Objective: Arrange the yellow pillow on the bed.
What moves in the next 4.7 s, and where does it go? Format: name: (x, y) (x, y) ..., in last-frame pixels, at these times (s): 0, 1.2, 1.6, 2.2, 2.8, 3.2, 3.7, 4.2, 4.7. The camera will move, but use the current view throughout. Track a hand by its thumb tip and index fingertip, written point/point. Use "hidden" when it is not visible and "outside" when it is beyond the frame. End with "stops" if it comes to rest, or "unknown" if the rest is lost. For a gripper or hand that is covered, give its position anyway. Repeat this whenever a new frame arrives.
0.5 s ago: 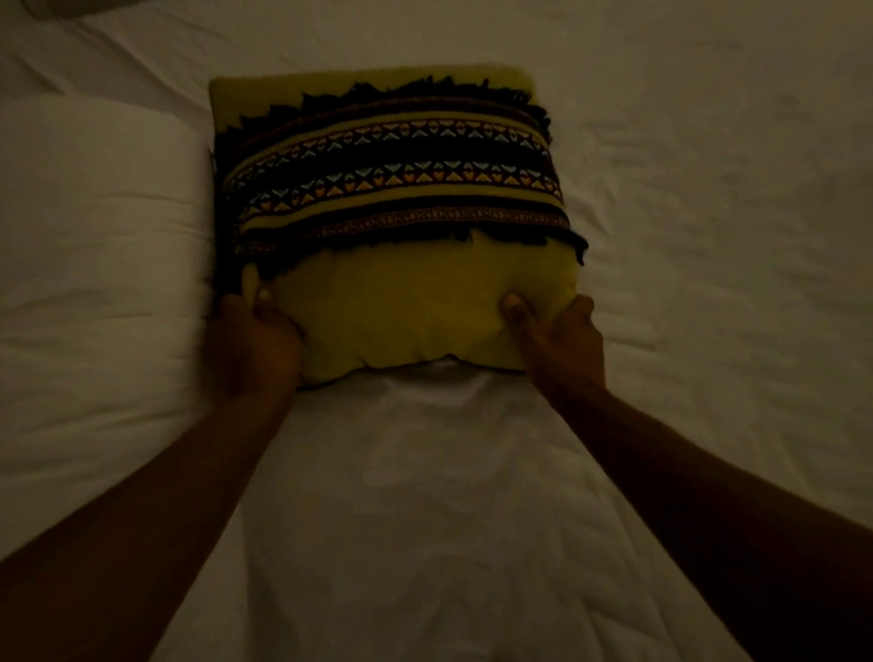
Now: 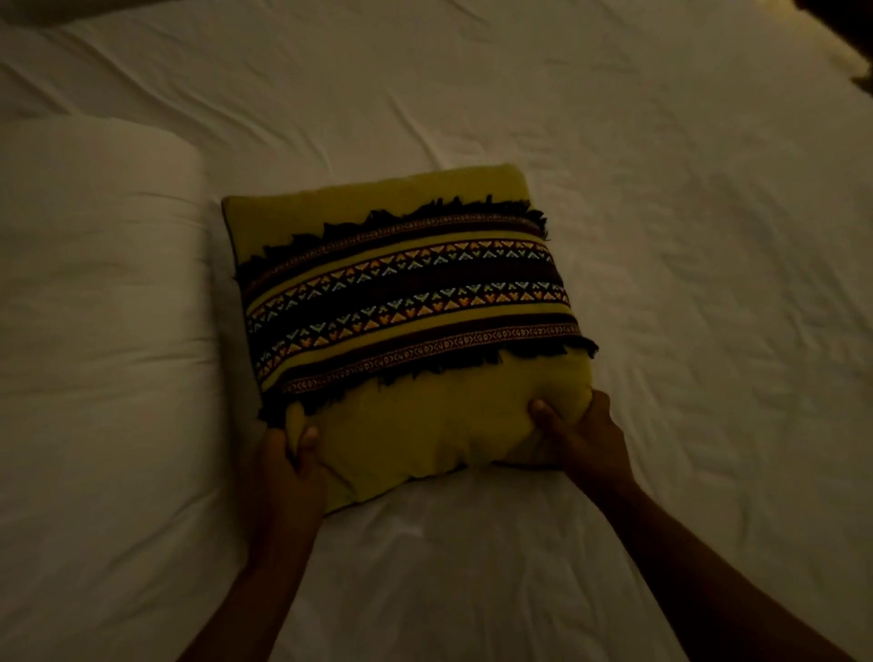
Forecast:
yellow pillow with dark patterned band: (412, 321) (425, 397) (407, 418) outside outside outside outside outside outside
left hand: (308, 433)/(297, 465) (304, 374)/(261, 396) (250, 381)/(234, 400) outside outside outside outside outside outside
right hand: (535, 402)/(574, 392) (538, 317)/(559, 344) (548, 304)/(559, 348) (158, 267)/(242, 305) outside outside (26, 314)/(34, 269) outside outside/(5, 479)

